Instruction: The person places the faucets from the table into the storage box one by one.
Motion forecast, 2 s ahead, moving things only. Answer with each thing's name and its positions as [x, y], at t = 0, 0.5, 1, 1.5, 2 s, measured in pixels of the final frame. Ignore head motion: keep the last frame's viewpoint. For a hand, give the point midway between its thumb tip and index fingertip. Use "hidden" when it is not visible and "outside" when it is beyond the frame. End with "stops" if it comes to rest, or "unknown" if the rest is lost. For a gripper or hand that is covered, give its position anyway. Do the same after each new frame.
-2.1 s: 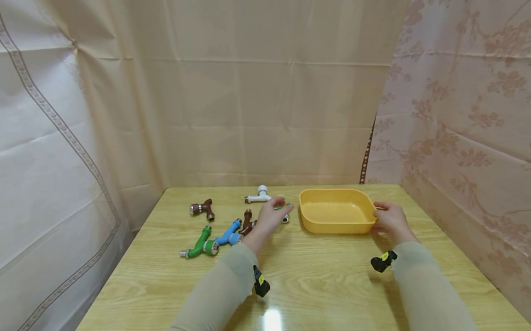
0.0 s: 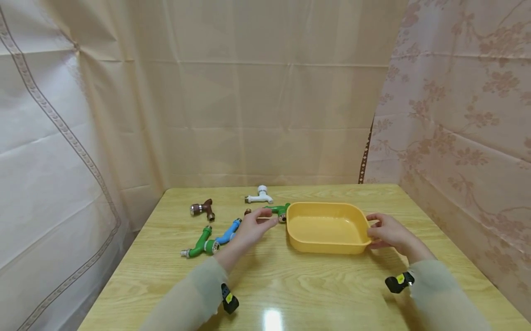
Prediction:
left hand: [277, 214] [274, 215] [273, 212] [272, 208] [269, 199]

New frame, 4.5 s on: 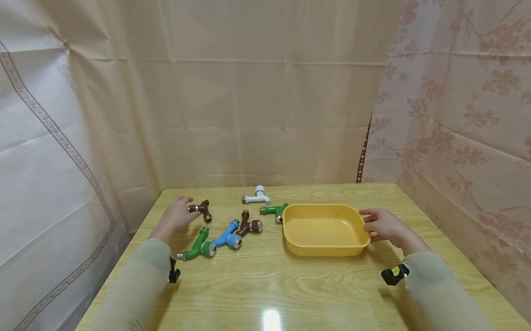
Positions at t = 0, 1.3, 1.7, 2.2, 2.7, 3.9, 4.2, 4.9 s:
brown faucet: [201, 210] [200, 212] [200, 212] [199, 213] [199, 213] [200, 202] [207, 199] [221, 196]
left hand: [197, 205] [195, 217] [193, 216] [193, 218] [194, 218] [198, 207] [203, 203] [220, 201]

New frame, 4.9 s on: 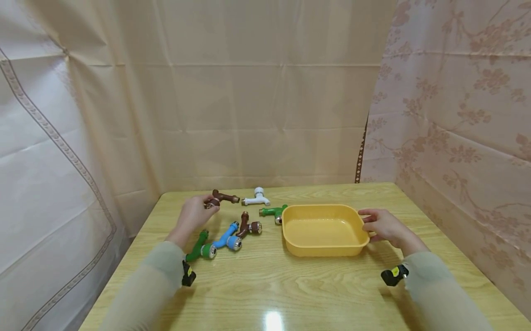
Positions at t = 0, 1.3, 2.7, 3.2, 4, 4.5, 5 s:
brown faucet: [220, 198] [247, 198] [281, 208] [289, 207] [301, 210] [304, 216] [306, 236]
left hand: [219, 203] [246, 206] [278, 215] [286, 213] [298, 216] [301, 216] [301, 212]

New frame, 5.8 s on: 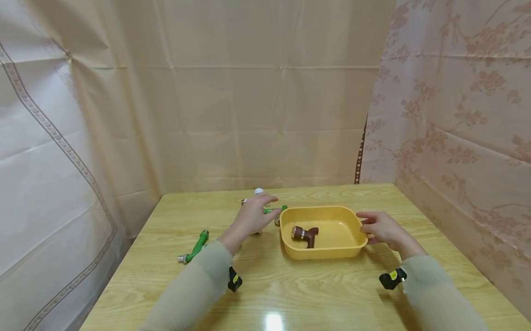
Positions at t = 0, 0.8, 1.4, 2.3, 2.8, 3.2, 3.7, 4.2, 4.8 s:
left hand: [281, 205] [266, 203] [251, 205] [231, 208] [220, 213] [214, 217] [212, 225] [213, 236] [210, 247]

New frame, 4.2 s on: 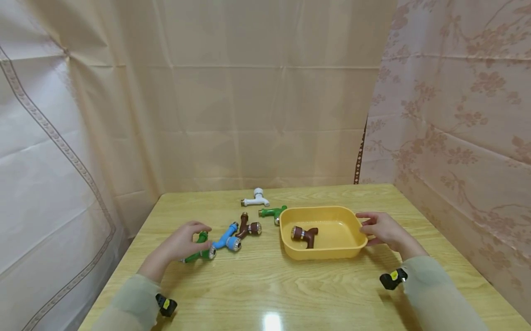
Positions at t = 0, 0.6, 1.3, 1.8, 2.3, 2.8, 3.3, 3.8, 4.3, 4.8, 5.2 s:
green faucet with metal nozzle: [198, 250] [198, 250] [199, 249] [199, 250] [198, 249] [199, 246] [202, 243] [204, 238] [210, 234] [216, 227] [223, 221]
left hand: [213, 236] [209, 247] [205, 252] [205, 251] [204, 251] [205, 247] [206, 243] [209, 238] [214, 234] [222, 228] [228, 222]

